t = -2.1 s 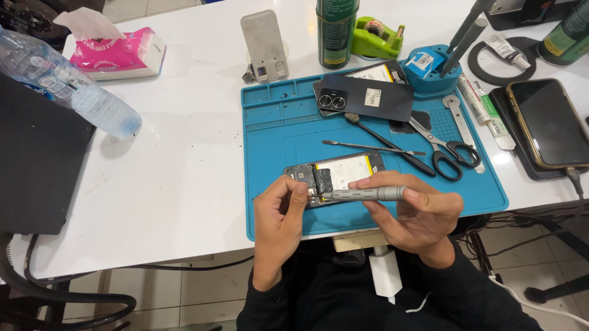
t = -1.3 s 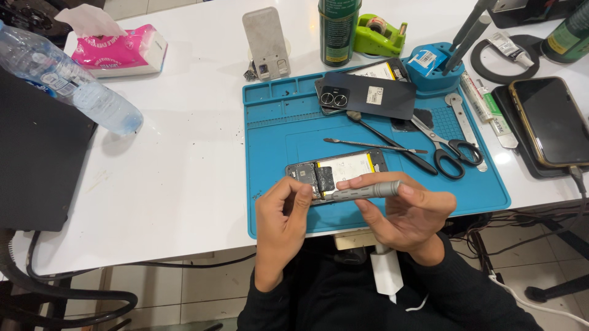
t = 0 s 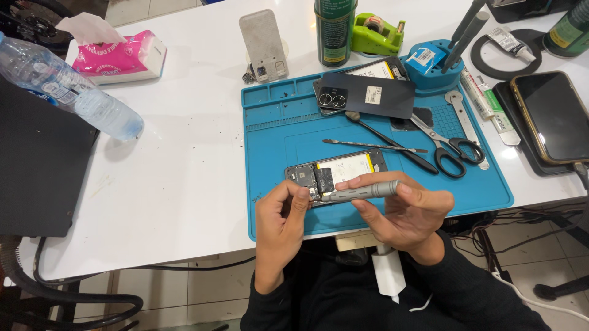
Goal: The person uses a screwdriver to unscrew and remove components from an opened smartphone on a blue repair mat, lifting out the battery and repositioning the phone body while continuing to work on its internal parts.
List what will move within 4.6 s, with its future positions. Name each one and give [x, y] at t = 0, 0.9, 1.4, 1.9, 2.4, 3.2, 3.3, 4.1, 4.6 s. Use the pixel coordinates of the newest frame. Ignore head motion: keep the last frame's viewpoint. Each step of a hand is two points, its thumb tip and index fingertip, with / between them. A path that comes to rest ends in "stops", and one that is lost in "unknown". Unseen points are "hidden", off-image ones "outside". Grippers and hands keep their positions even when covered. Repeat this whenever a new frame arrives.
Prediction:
gray precision screwdriver: [361, 192] [372, 187] [296, 206] [258, 204] [216, 221] [197, 238] [196, 246] outside outside
left hand: [306, 186]/[307, 204] [329, 209]/[329, 197] [275, 224]/[278, 211] [243, 212]/[252, 201] [171, 223]/[172, 213] [155, 225]/[152, 232] [165, 232]/[162, 235] outside outside
right hand: [356, 201]/[399, 181] [366, 200]/[398, 176] [298, 218]/[304, 200] [266, 216]/[255, 203] [222, 232]/[204, 216] [201, 256]/[183, 236] [205, 261]/[186, 251] outside outside

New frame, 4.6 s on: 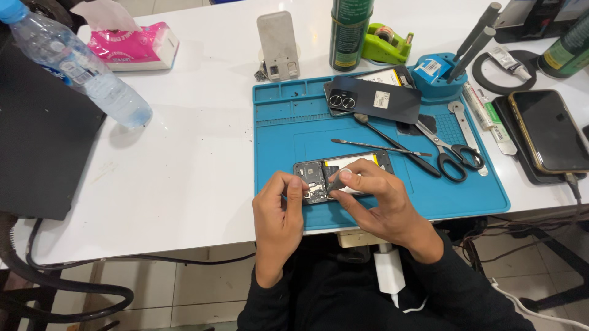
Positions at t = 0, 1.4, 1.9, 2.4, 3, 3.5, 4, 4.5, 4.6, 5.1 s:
gray precision screwdriver: [338, 181] [355, 163] [356, 160] [357, 156] [349, 156] [335, 153] [334, 156] [335, 153] [337, 147] [355, 138]
left hand: [296, 177]/[303, 189] [306, 162]/[310, 177] [310, 161]/[312, 173] [311, 160]/[312, 168] [317, 167]/[319, 169] [313, 164]/[315, 166] [317, 162]/[318, 166] [302, 153]/[314, 150] [291, 154]/[301, 150] [292, 165]/[286, 159]
right hand: [333, 197]/[341, 171] [353, 170]/[389, 157] [354, 169]/[389, 154] [355, 165]/[388, 149] [344, 168]/[366, 144] [333, 166]/[345, 141] [335, 169]/[339, 147] [332, 176]/[335, 144] [343, 174]/[347, 145] [350, 165]/[360, 129]

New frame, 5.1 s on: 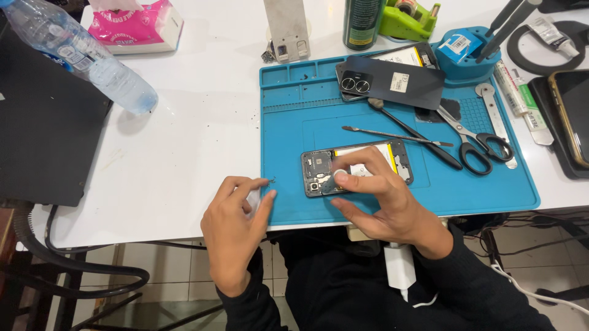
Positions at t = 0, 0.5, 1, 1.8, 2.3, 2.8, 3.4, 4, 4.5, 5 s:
gray precision screwdriver: [336, 179] [348, 188] [363, 184] [350, 194] [352, 196] [355, 199] [348, 194] [344, 199] [316, 198] [324, 186]
left hand: [270, 194]/[265, 186] [281, 184]/[274, 190] [296, 178]/[298, 181] [297, 178]/[299, 189] [300, 180]/[301, 192] [303, 187]/[306, 195] [302, 197]/[315, 195] [303, 198]/[315, 200] [262, 205]/[283, 197] [276, 208]/[270, 200]
right hand: [333, 206]/[339, 176] [350, 200]/[355, 183] [357, 199]/[388, 175] [348, 205]/[389, 189] [348, 206]/[388, 191] [352, 209]/[391, 191] [345, 206]/[366, 189] [342, 212]/[356, 196] [320, 220]/[314, 200] [329, 216]/[320, 187]

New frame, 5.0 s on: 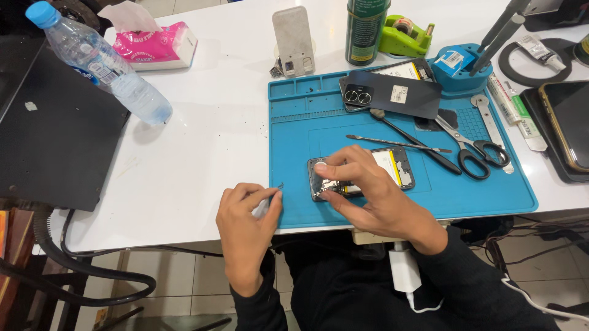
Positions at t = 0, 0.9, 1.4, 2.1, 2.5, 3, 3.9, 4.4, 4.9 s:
gray precision screwdriver: [320, 171] [332, 180] [360, 170] [367, 173] [374, 178] [382, 179] [415, 168] [395, 140] [393, 151]
left hand: [279, 196]/[274, 190] [292, 191]/[286, 189] [285, 180]/[278, 187] [311, 168]/[309, 178] [314, 167]/[318, 180] [322, 168]/[325, 186] [357, 172]/[349, 177] [359, 137]/[353, 157] [365, 146]/[364, 163]
right hand: [324, 198]/[316, 169] [335, 198]/[329, 179] [355, 185]/[372, 159] [360, 188]/[394, 167] [372, 190]/[415, 169] [379, 191]/[424, 171] [410, 180]/[461, 161] [389, 153]/[415, 131] [392, 161]/[413, 144]

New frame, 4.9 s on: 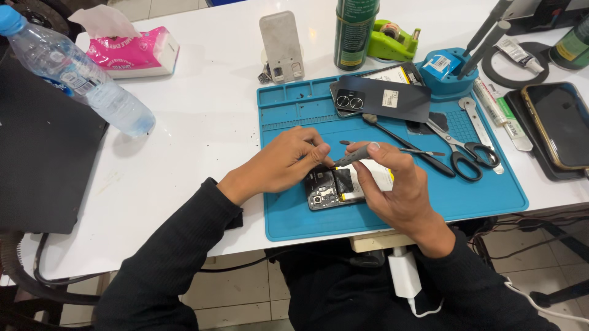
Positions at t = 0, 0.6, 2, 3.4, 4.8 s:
gray precision screwdriver: [353, 155] [343, 156] [348, 151] [378, 143] [363, 147]
left hand: [328, 152]/[331, 168] [327, 145]/[332, 164] [283, 181]/[282, 178] [324, 140]/[320, 152] [332, 156]/[334, 164]
right hand: [354, 166]/[369, 148] [346, 169]/[342, 150] [348, 169]/[350, 140] [376, 155]/[419, 136] [363, 159]/[382, 136]

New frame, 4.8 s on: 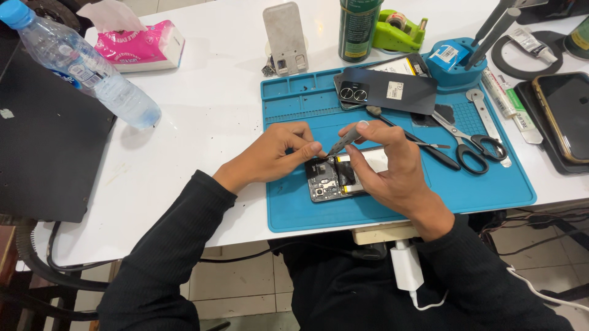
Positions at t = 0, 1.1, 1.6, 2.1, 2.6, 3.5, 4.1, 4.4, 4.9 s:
gray precision screwdriver: [345, 141] [343, 132] [349, 138] [355, 136] [351, 138] [368, 133] [376, 133] stops
left hand: [320, 149]/[324, 157] [285, 186]/[291, 179] [291, 185]/[299, 182] [291, 194]/[302, 180] [294, 194]/[302, 184] [312, 160]/[304, 157] [328, 121]/[317, 145] [327, 121]/[317, 146] [330, 136]/[323, 146]
right hand: [347, 151]/[361, 130] [345, 156]/[346, 116] [352, 162]/[355, 126] [358, 165]/[362, 130] [352, 162]/[358, 130] [368, 145]/[393, 122] [375, 145]/[413, 129] [373, 145]/[411, 129] [371, 146]/[403, 128]

